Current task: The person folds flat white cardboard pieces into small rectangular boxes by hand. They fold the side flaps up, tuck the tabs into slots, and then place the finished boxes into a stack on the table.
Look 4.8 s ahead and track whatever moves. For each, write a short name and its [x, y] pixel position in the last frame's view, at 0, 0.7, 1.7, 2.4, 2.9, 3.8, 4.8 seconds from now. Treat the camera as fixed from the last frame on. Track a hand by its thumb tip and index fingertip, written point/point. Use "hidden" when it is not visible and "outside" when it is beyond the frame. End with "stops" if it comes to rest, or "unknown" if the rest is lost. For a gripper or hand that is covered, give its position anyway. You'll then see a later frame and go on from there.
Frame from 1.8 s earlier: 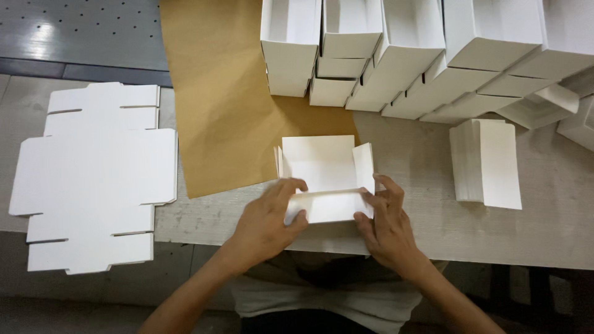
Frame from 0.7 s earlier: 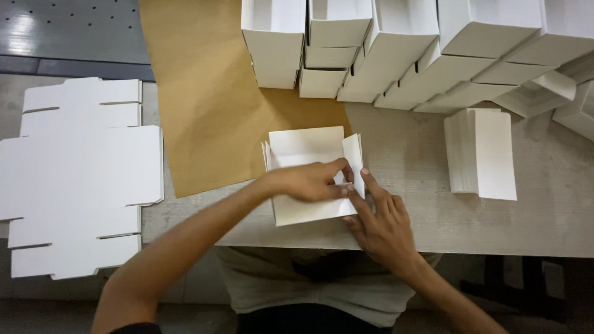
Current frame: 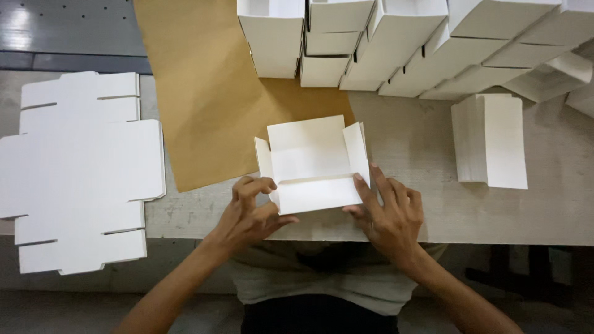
left hand: [295, 217]/[271, 212] [353, 177]/[351, 169] [283, 220]/[298, 174] [295, 208]/[281, 200] [315, 210]/[310, 172] [305, 205]/[300, 152] [341, 177]/[331, 170]
right hand: [342, 208]/[353, 175] [348, 207]/[352, 183] [344, 204]/[355, 181] [340, 185]/[345, 189] [341, 196]/[340, 186] [343, 204]/[351, 202] [335, 198]/[349, 187]

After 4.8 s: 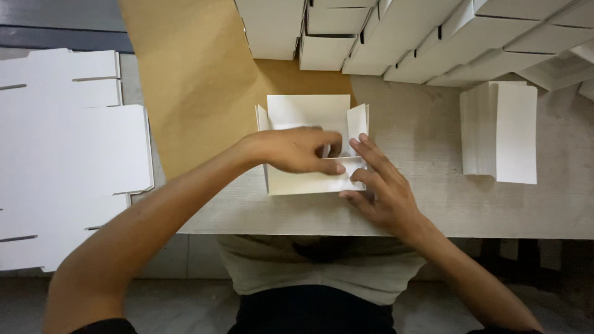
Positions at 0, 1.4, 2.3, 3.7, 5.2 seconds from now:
white cardboard box: [313, 148] [303, 151] [304, 151] [297, 150] [301, 157]
left hand: [343, 169]/[332, 161] [283, 199]/[271, 187] [337, 176]/[333, 153] [302, 222]/[285, 187] [302, 206]/[307, 194]
right hand: [336, 192]/[352, 179] [343, 191]/[353, 173] [344, 188]/[338, 175] [334, 185]/[337, 179] [328, 215]/[333, 204]

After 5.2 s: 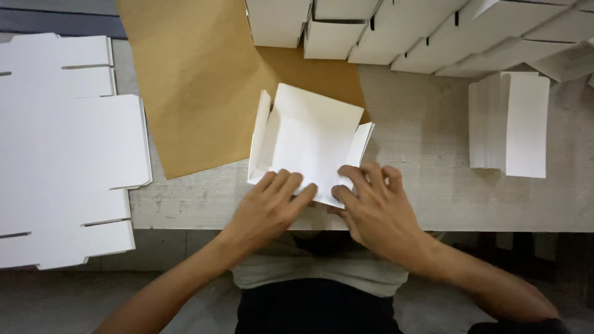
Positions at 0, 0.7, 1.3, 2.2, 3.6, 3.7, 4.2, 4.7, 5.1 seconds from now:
white cardboard box: [308, 148] [309, 155] [312, 155] [319, 166] [311, 152] [310, 153] [321, 159] [339, 155] [338, 154]
left hand: [309, 198]/[315, 186] [271, 198]/[260, 202] [277, 198]/[278, 195] [291, 194]/[291, 199] [288, 208]/[300, 210] [288, 205]/[299, 209] [285, 217]/[294, 204] [335, 238]/[327, 192] [329, 221]/[321, 200]
right hand: [336, 208]/[341, 197] [347, 198]/[356, 199] [336, 215]/[343, 207] [310, 245]/[321, 223] [359, 202]/[360, 191] [361, 200]/[360, 190] [374, 197]/[372, 191] [342, 207]/[342, 201] [346, 207]/[345, 199]

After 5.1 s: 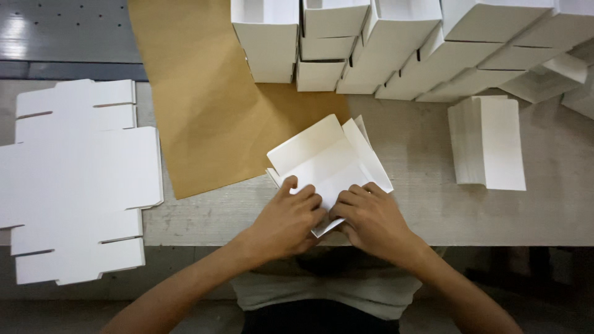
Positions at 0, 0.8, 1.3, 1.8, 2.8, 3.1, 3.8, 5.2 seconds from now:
white cardboard box: [329, 176] [329, 176] [329, 175] [324, 184] [317, 206] [312, 211] [313, 205] [317, 231]
left hand: [323, 238]/[315, 219] [318, 233]/[307, 230] [294, 221]/[291, 219] [318, 240]/[308, 218] [281, 222]/[276, 220] [290, 216]/[281, 211] [286, 214]/[297, 207] [270, 283]/[303, 227]
right hand: [339, 225]/[338, 218] [340, 226]/[336, 218] [369, 216]/[373, 208] [342, 230]/[336, 221] [383, 196]/[352, 193] [352, 239]/[354, 214] [345, 207]/[336, 198] [351, 257]/[337, 235]

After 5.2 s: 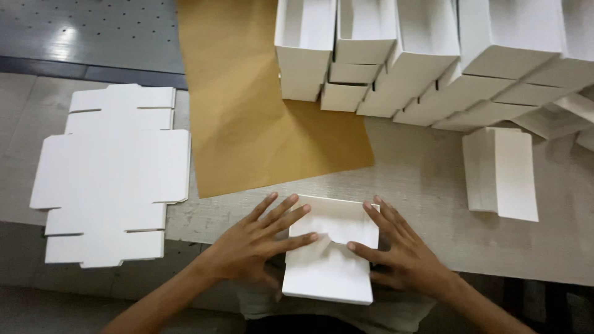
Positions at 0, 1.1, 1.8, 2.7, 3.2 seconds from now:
white cardboard box: [329, 241] [338, 219] [332, 222] [320, 208] [320, 209]
left hand: [279, 289]/[317, 235] [316, 228]/[309, 223] [289, 231]/[294, 226] [315, 231]/[313, 232] [306, 243]/[316, 230]
right hand: [360, 271]/[349, 246] [360, 232]/[362, 228] [347, 244]/[364, 247] [327, 258]/[338, 241] [333, 257]/[344, 247]

